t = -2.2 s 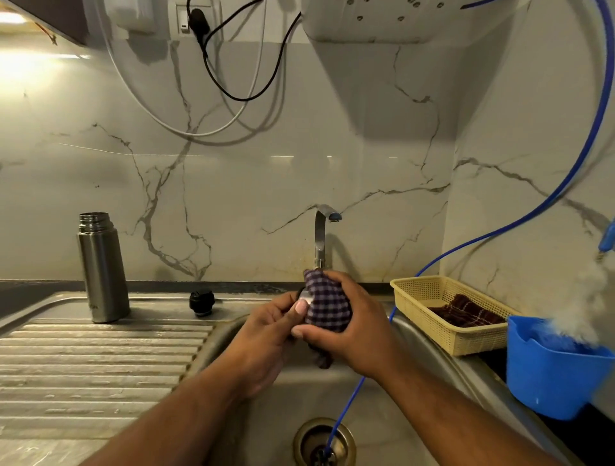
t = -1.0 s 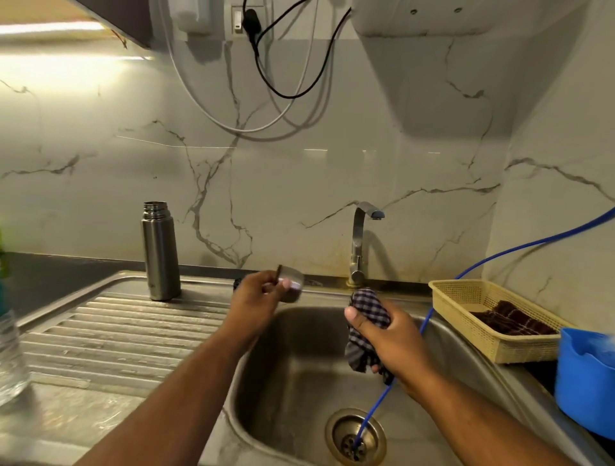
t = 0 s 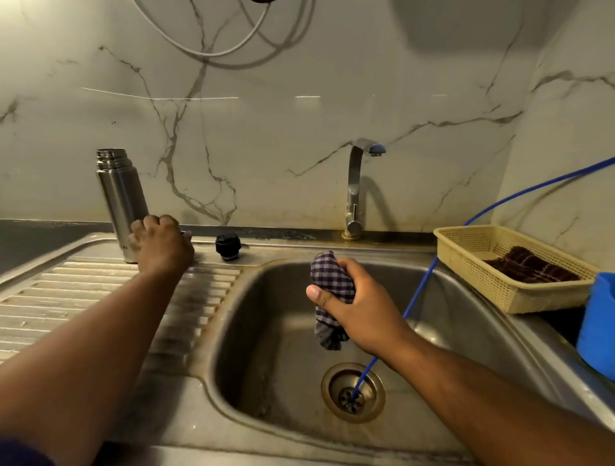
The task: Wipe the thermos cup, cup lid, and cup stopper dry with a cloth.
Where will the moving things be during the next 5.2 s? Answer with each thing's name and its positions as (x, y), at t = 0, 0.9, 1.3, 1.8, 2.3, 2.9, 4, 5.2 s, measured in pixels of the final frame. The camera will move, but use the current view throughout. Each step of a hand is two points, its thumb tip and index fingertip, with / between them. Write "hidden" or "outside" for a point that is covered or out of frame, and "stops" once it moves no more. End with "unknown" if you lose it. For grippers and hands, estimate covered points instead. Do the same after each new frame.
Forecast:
small steel cup lid: (185, 240) (172, 245) stops
black thermos stopper: (228, 246) (262, 226) (319, 251) (334, 261) hidden hidden hidden (335, 254)
purple checkered cloth: (331, 296) (351, 280) (384, 273) (362, 273) (359, 280) (373, 286) (368, 276) (373, 284)
left hand: (189, 232)/(170, 227) (270, 241)/(258, 215) (323, 266)/(313, 252) (326, 245)/(340, 262) (336, 253)/(346, 266) (354, 267)/(354, 256) (345, 261)/(340, 263) (351, 266)/(359, 247)
right hand: (311, 287)/(325, 261) (334, 266)/(359, 244) (401, 222)/(375, 251) (349, 262)/(348, 232) (332, 279)/(343, 229) (364, 229)/(354, 247) (340, 259)/(352, 231) (338, 265)/(353, 228)

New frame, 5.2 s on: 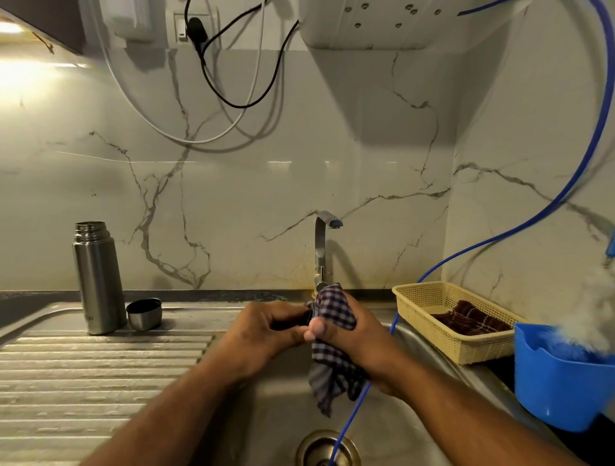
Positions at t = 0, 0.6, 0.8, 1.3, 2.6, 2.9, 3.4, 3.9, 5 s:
black thermos stopper: (300, 319) hidden hidden hidden hidden (310, 318) (304, 301) (294, 333) (302, 323)
purple checkered cloth: (334, 344) (337, 347) (328, 337) (332, 334) (322, 325) (336, 342) (332, 333) (331, 328) (323, 347)
left hand: (315, 329)/(322, 310) (315, 331)/(322, 306) (309, 330)/(314, 318) (309, 328)/(313, 305) (301, 313)/(312, 324) (307, 305)/(313, 295) (307, 306)/(305, 286) (288, 296)/(308, 329) (304, 298)/(323, 319)
right hand: (303, 329)/(316, 294) (308, 338)/(314, 298) (298, 370)/(313, 297) (300, 359)/(317, 291) (299, 364)/(305, 294) (329, 294)/(311, 306) (351, 281)/(327, 290) (310, 318)/(314, 280) (319, 320)/(320, 287)

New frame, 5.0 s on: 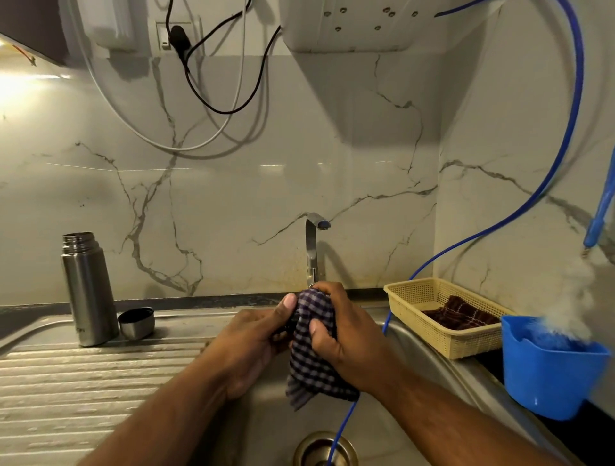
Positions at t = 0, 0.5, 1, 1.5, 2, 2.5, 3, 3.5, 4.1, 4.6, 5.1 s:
black thermos stopper: (291, 325) (293, 324) (301, 316) (296, 328) (301, 328) (315, 322) (297, 325) (311, 307) (295, 320) (285, 347) (322, 329)
purple checkered cloth: (312, 348) (323, 357) (324, 356) (327, 357) (326, 358) (348, 344) (324, 355) (343, 342) (330, 320) (312, 330) (369, 325)
left hand: (293, 300)/(312, 321) (287, 300)/(303, 325) (306, 331)/(315, 303) (300, 318)/(307, 339) (296, 304)/(304, 327) (325, 343)/(326, 304) (299, 307)/(307, 333) (317, 320)/(316, 290) (314, 336)/(307, 326) (293, 317)/(309, 332) (320, 337)/(318, 312)
right hand: (308, 321)/(309, 289) (307, 323)/(309, 292) (322, 304)/(306, 320) (311, 321)/(311, 296) (313, 321)/(310, 301) (332, 297)/(313, 323) (306, 326)/(310, 289) (330, 294)/(316, 314) (311, 308)/(310, 288) (290, 344)/(282, 315) (349, 286)/(370, 285)

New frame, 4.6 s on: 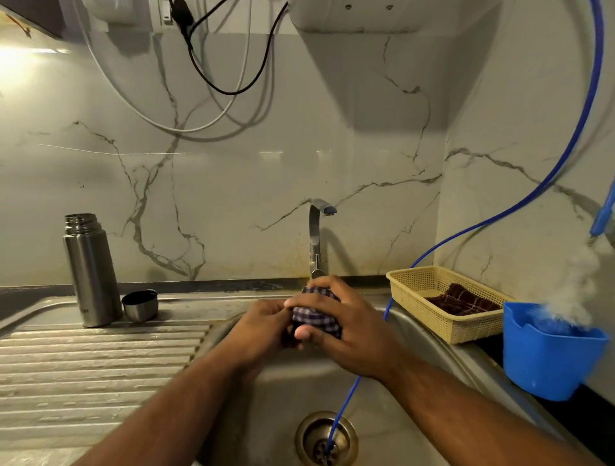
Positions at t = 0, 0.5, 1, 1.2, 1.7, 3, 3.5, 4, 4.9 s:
stainless steel thermos body: (91, 271) (91, 271) (91, 271) (91, 271) (91, 271) (91, 271) (91, 271) (91, 271) (93, 255)
black thermos stopper: (291, 329) (324, 312) (286, 313) (283, 309) (295, 313) (215, 234) (147, 295) (166, 270) (78, 243)
purple checkered cloth: (317, 313) (372, 310) (423, 281) (429, 288) (431, 293) stops
left hand: (299, 300)/(314, 315) (326, 320)/(324, 295) (295, 314)/(291, 301) (291, 312)/(288, 299) (285, 307)/(293, 320) (167, 299)/(186, 283) (51, 341)/(92, 324) (71, 332)/(98, 305) outside
right hand: (297, 326)/(289, 298) (354, 271)/(374, 271) (421, 287)/(428, 268) (415, 261)/(423, 248) (293, 334)/(303, 284) (213, 281)/(241, 259) (137, 334)/(179, 316) (164, 297)/(181, 285) (57, 242)/(84, 214)

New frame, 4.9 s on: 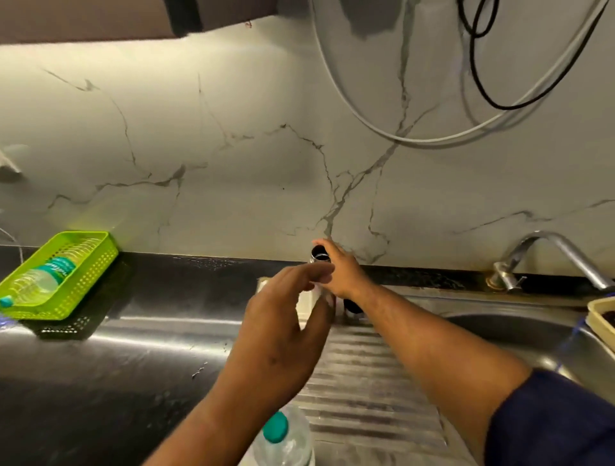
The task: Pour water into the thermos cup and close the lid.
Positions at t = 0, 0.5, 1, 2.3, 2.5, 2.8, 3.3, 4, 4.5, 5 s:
stainless steel thermos body: (320, 274) (369, 329) (392, 446) (389, 455) (389, 455) (389, 455) (389, 455) (389, 455) (360, 435) (318, 446)
clear plastic water bottle with teal label: (284, 444) (284, 444) (284, 444) (276, 443) (275, 433) (277, 439) (278, 436) (420, 275) (511, 386) (417, 418)
teal bottle cap: (276, 427) (276, 427) (276, 427) (253, 415) (233, 374) (198, 376) (192, 384) stops
left hand: (331, 296)/(338, 266) (293, 335)/(314, 311) outside (273, 428)/(254, 407) (236, 384)/(247, 369) (208, 387)/(204, 371) (206, 395)/(193, 366) outside/(345, 381) outside/(376, 414) outside/(330, 420)
right hand: (311, 281)/(315, 243) (347, 331)/(367, 278) outside/(388, 401) outside/(263, 407) (237, 453)/(269, 403) (229, 462)/(273, 401) (224, 457)/(282, 385) (390, 288)/(429, 246) (488, 395)/(521, 341) (372, 454)/(395, 375)

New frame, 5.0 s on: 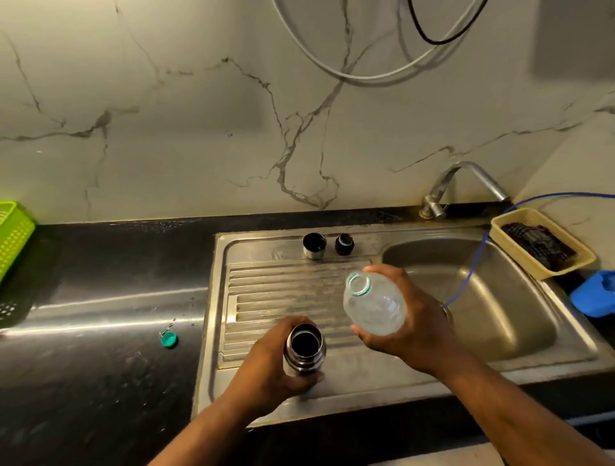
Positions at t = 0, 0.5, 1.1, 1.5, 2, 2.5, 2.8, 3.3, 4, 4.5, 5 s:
clear plastic water bottle with teal label: (382, 307) (377, 337) (385, 338) (388, 338) (392, 336) (395, 335) (399, 335) (404, 337) (405, 336) (406, 332) (406, 329)
right hand: (353, 337)/(367, 271) (358, 366)/(345, 299) (362, 363)/(344, 294) (364, 361)/(346, 292) (365, 360)/(348, 291) (366, 357)/(347, 288) (370, 358)/(348, 287) (375, 361)/(350, 288) (376, 361)/(351, 288) (375, 355)/(351, 284) (377, 356)/(352, 283)

